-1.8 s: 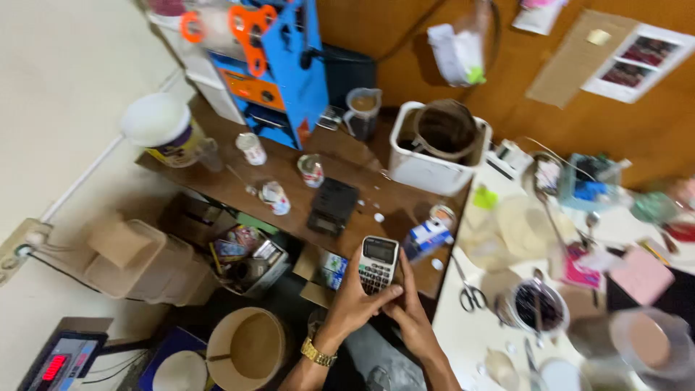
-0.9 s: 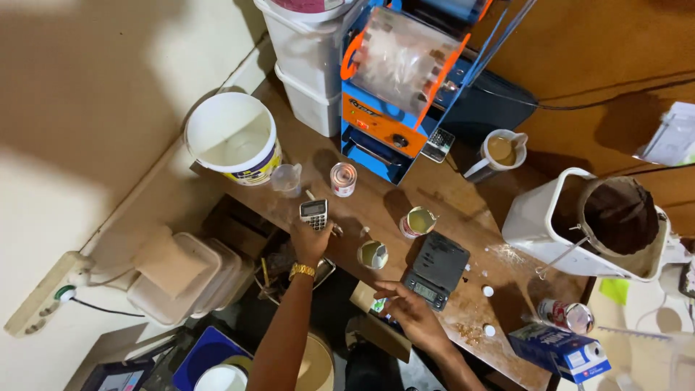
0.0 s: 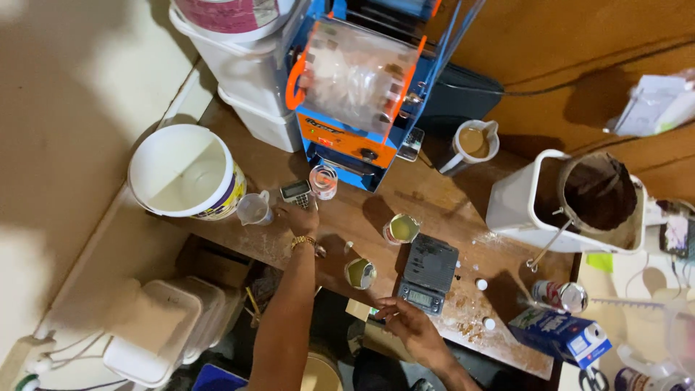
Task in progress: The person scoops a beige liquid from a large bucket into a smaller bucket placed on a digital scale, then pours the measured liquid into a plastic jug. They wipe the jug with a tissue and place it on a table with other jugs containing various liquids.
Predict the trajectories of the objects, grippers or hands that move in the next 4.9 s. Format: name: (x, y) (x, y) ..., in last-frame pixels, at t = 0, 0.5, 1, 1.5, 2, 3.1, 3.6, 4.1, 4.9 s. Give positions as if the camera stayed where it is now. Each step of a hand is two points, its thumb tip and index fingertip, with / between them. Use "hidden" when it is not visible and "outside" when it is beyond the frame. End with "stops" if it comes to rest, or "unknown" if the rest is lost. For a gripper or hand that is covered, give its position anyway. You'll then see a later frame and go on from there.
small white calculator: (296, 194) (337, 255) stops
left hand: (314, 193)/(274, 201) (321, 287)/(309, 277) (444, 388)/(446, 382) outside outside outside outside outside outside
right hand: (388, 321)/(380, 305) (404, 315)/(398, 316) (500, 385)/outside outside outside outside outside outside outside

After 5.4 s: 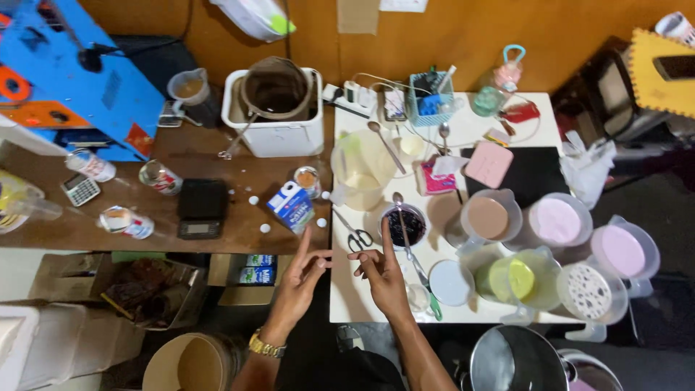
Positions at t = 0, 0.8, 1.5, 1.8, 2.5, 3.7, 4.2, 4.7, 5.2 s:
left hand: (324, 261)/(307, 226) (331, 266)/(321, 242) (295, 264)/(288, 239) (225, 300)/(214, 269) outside (344, 308)/(361, 286) (351, 313)/(368, 291) (232, 274)/(242, 247) (234, 264)/(250, 244)
right hand: (361, 257)/(386, 221) (379, 276)/(392, 242) (356, 276)/(361, 245) (297, 301)/(311, 258) outside/(75, 378) (402, 365)/(437, 337) (401, 369)/(429, 359) (286, 296)/(311, 268) (350, 309)/(395, 301)

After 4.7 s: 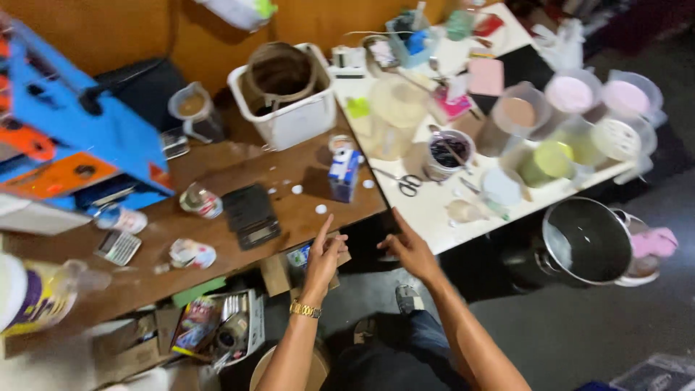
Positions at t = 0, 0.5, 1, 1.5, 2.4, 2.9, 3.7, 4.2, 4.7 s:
translucent pinkish plastic jug: hidden hidden outside outside outside outside outside outside (471, 340)
left hand: (338, 238)/(331, 216) (338, 227)/(338, 210) (517, 268)/(524, 257) outside outside outside outside outside outside
right hand: (389, 238)/(397, 209) (459, 214)/(489, 192) (623, 376)/(674, 388) outside outside outside outside outside (515, 335)/(503, 332)

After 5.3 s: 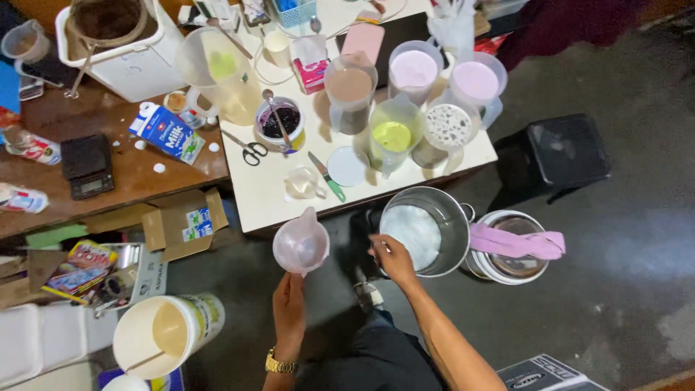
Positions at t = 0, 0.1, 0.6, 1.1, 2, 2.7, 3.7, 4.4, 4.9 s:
translucent pinkish plastic jug: (301, 244) (293, 243) (299, 240) (349, 225) (364, 226) (398, 234) (436, 238) (440, 215) (435, 212)
small clear measuring cup: (302, 182) (302, 182) (332, 182) (423, 214) (409, 218) (464, 228) (487, 224) (491, 239) (490, 237)
left hand: (296, 273)/(307, 282) (292, 267)/(303, 270) (283, 256)/(292, 258) (337, 230)/(336, 243) (358, 225)/(356, 230) (398, 218)/(394, 222) (425, 230)/(422, 235) (430, 225)/(429, 224) (432, 223)/(429, 225)
right hand: (377, 244)/(371, 239) (355, 224)/(353, 212) (352, 196)/(354, 196) (425, 226)/(427, 234) (426, 224)/(425, 227) (477, 238)/(479, 238) (501, 235)/(508, 234) (505, 250)/(511, 247) (506, 248)/(511, 246)

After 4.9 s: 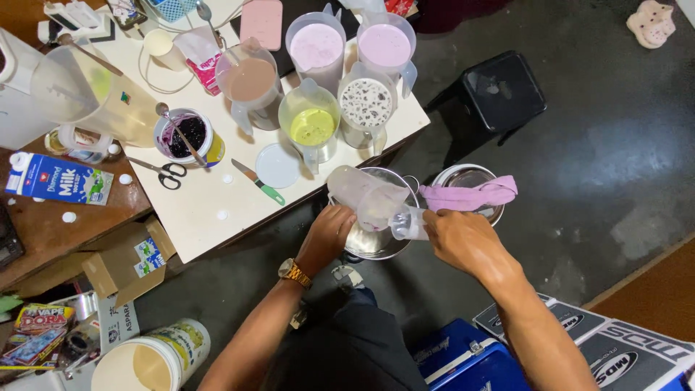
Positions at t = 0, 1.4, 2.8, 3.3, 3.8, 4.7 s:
translucent pinkish plastic jug: (366, 197) (344, 200) (246, 221) (106, 267) (24, 252) outside
small clear measuring cup: (408, 224) (392, 191) (345, 190) (245, 190) (243, 181) (243, 181)
left hand: (353, 219)/(351, 220) (321, 209)/(322, 207) (231, 252)/(243, 257) (71, 289)/(91, 296) outside/(19, 283) outside
right hand: (429, 230)/(434, 226) (382, 212)/(383, 207) (345, 215)/(343, 216) (235, 214)/(244, 211) (230, 215)/(248, 199) outside

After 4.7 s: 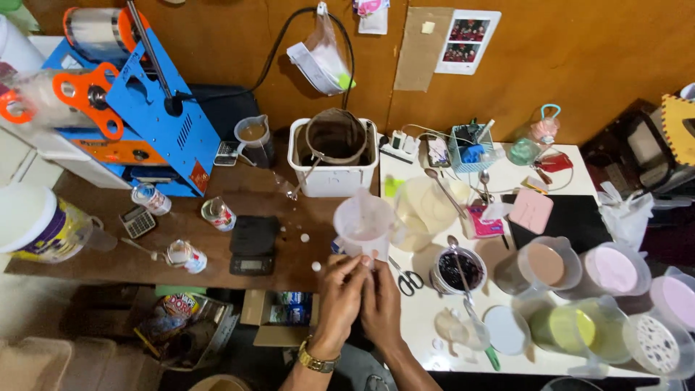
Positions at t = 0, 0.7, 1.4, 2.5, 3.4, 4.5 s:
translucent pinkish plastic jug: (364, 227) (350, 143) (359, 129) (348, 88) (336, 120) (447, 163)
left hand: (368, 261)/(374, 254) (256, 166)/(266, 164) (268, 127)/(275, 128) (275, 140)/(281, 148) (307, 158)/(318, 152) (415, 182)/(419, 197)
right hand: (365, 274)/(362, 263) (371, 162)/(365, 172) (365, 99)/(372, 115) (311, 126)/(319, 119) (329, 148)/(336, 150) (474, 245)/(485, 225)

